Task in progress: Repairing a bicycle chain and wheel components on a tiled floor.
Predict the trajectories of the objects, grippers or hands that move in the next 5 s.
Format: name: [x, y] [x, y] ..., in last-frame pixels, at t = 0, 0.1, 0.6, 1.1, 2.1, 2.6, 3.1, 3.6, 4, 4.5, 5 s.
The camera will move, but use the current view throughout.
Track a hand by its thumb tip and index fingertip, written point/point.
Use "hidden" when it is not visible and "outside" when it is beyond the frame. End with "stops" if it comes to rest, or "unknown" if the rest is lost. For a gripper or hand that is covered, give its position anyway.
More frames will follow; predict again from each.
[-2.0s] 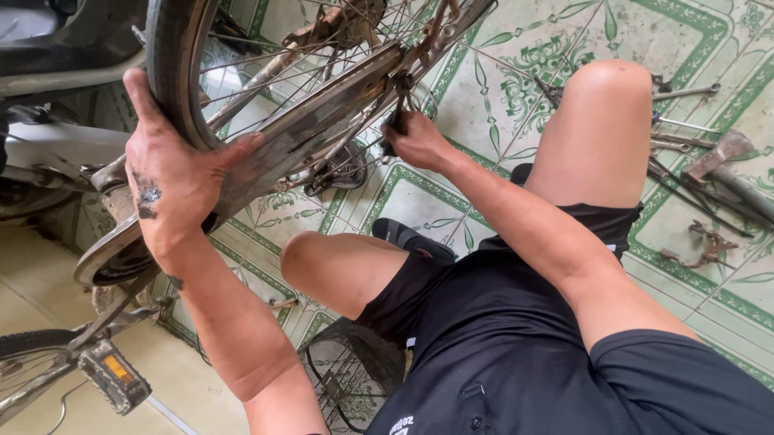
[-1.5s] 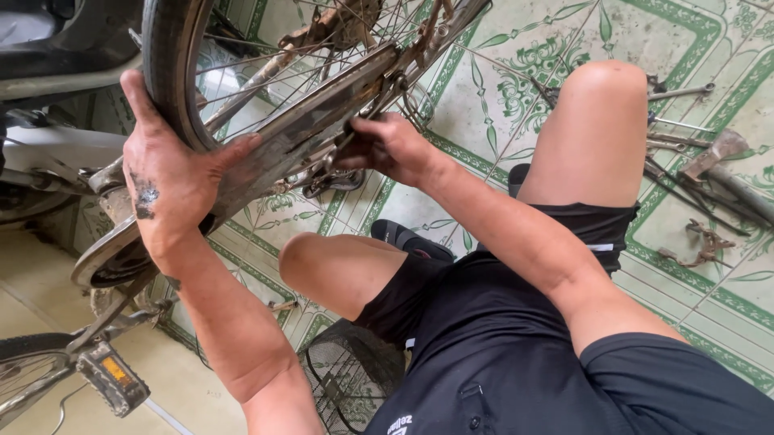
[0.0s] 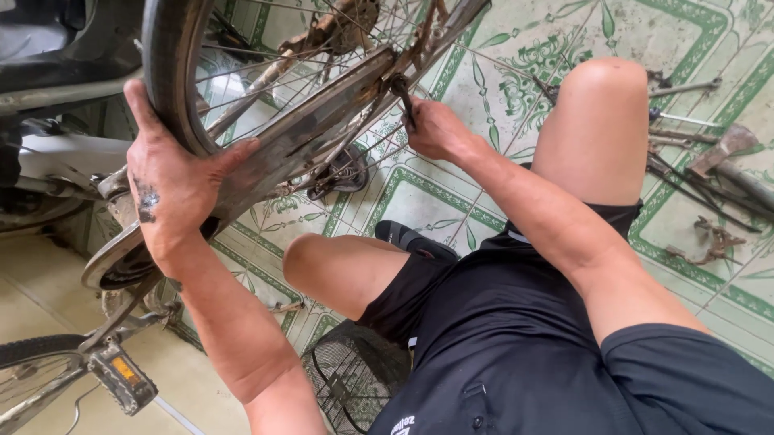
dark metal wrench: [408, 108] [406, 114] [385, 122] [373, 139] [406, 115] [400, 119] [381, 125] [369, 126] [385, 143] [419, 112] [419, 108]
right hand: [406, 121]/[411, 119] [405, 122]/[411, 120] [367, 139]/[366, 149] [353, 165]/[347, 170] [396, 130]/[404, 133] [387, 127]/[391, 140] [367, 130]/[361, 146] [343, 129]/[333, 137] [378, 166]/[377, 170] [419, 124]/[423, 121] [417, 112]/[425, 111]

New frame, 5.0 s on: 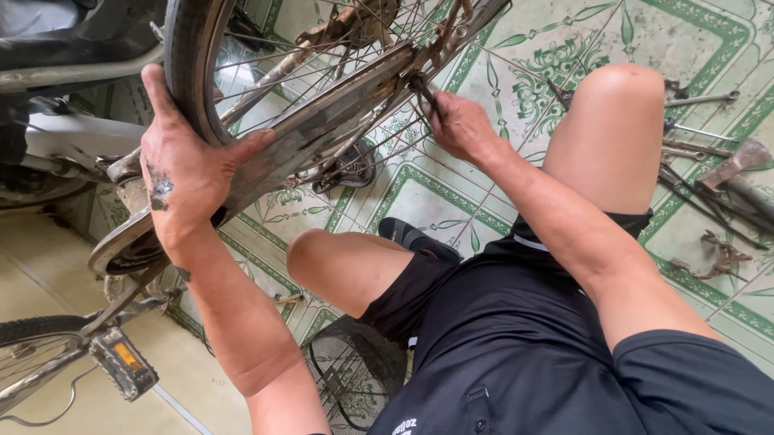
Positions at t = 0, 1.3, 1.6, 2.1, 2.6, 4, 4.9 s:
dark metal wrench: [431, 101] [379, 119] [414, 125] [436, 96] [429, 100] [393, 120] [417, 103]
left hand: [266, 136]/[152, 68] [267, 139]/[164, 76] [263, 140]/[147, 71] [264, 140]/[156, 76] [265, 140]/[166, 77] [264, 140]/[158, 78] [259, 139]/[126, 71]
right hand: [428, 105]/[436, 105] [365, 120]/[348, 131] [400, 146]/[403, 156] [435, 103]/[445, 101] [427, 105]/[435, 105] [372, 131]/[367, 149] [411, 116]/[418, 123]

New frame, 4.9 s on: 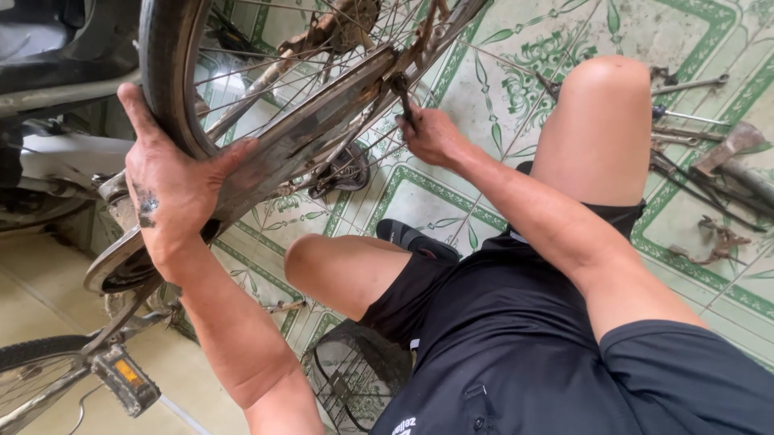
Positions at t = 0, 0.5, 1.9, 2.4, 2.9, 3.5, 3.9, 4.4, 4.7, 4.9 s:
dark metal wrench: [406, 108] [386, 128] [410, 115] [404, 117] [400, 118] [390, 129] [384, 132] [388, 141] [413, 117] [419, 108]
left hand: [249, 149]/[115, 87] [252, 149]/[127, 87] [252, 150]/[140, 91] [252, 148]/[145, 94] [252, 150]/[150, 97] [255, 151]/[147, 98] [252, 151]/[144, 96] [254, 152]/[152, 100] [254, 151]/[137, 95] [254, 153]/[136, 96]
right hand: [400, 121]/[409, 127] [369, 138]/[370, 158] [403, 129]/[408, 133] [393, 125]/[402, 129] [388, 127]/[395, 135] [377, 135]/[381, 154] [365, 137]/[361, 157] [371, 161]/[378, 173] [407, 128]/[414, 129] [418, 116]/[428, 114]

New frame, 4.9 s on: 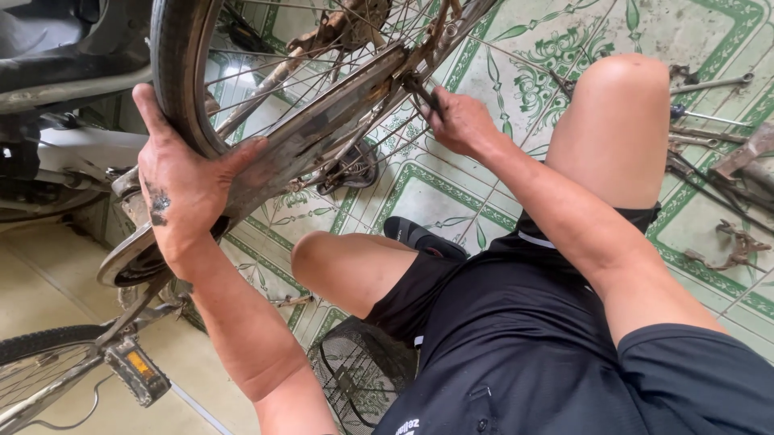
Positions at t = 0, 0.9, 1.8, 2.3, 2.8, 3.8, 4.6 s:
dark metal wrench: [428, 99] [415, 111] [396, 124] [402, 125] [429, 111] [414, 110] [399, 123]
left hand: [260, 145]/[143, 88] [263, 143]/[164, 96] [258, 144]/[145, 87] [262, 146]/[163, 99] [260, 147]/[157, 94] [262, 143]/[166, 95] [261, 145]/[165, 96]
right hand: [427, 107]/[437, 106] [404, 118]/[413, 124] [377, 138]/[376, 156] [388, 144]/[392, 153] [431, 126]/[435, 125] [411, 119]/[417, 126] [381, 136]/[383, 155]

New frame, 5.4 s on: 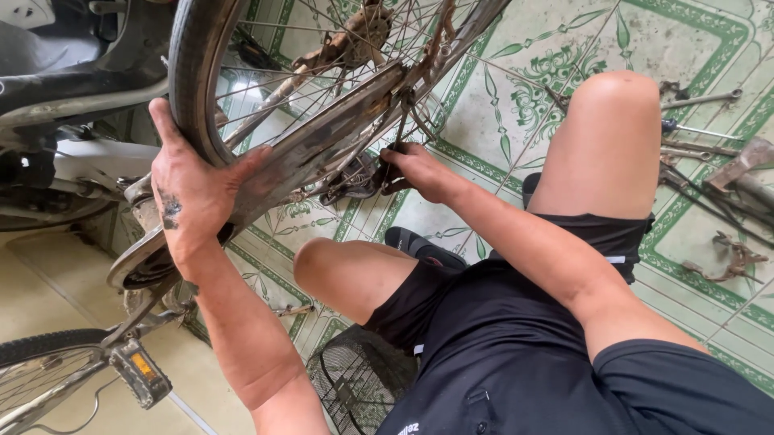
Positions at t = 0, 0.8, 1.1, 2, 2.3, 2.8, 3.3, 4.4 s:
dark metal wrench: [398, 138] [427, 123] [428, 121] [432, 113] [418, 123] [437, 132] [754, 99] hidden
left hand: [266, 152]/[178, 108] [268, 155]/[164, 101] [269, 160]/[196, 128] [273, 148]/[238, 154] [261, 140]/[223, 132] [228, 121]/[170, 92] [264, 116]/[201, 71] outside
right hand: [384, 150]/[380, 161] [422, 137]/[428, 136] [421, 129]/[428, 126] [419, 136]/[431, 122] [403, 147]/[411, 145] [434, 152]/[439, 154] [707, 126]/[726, 111] [584, 233]/[605, 221]

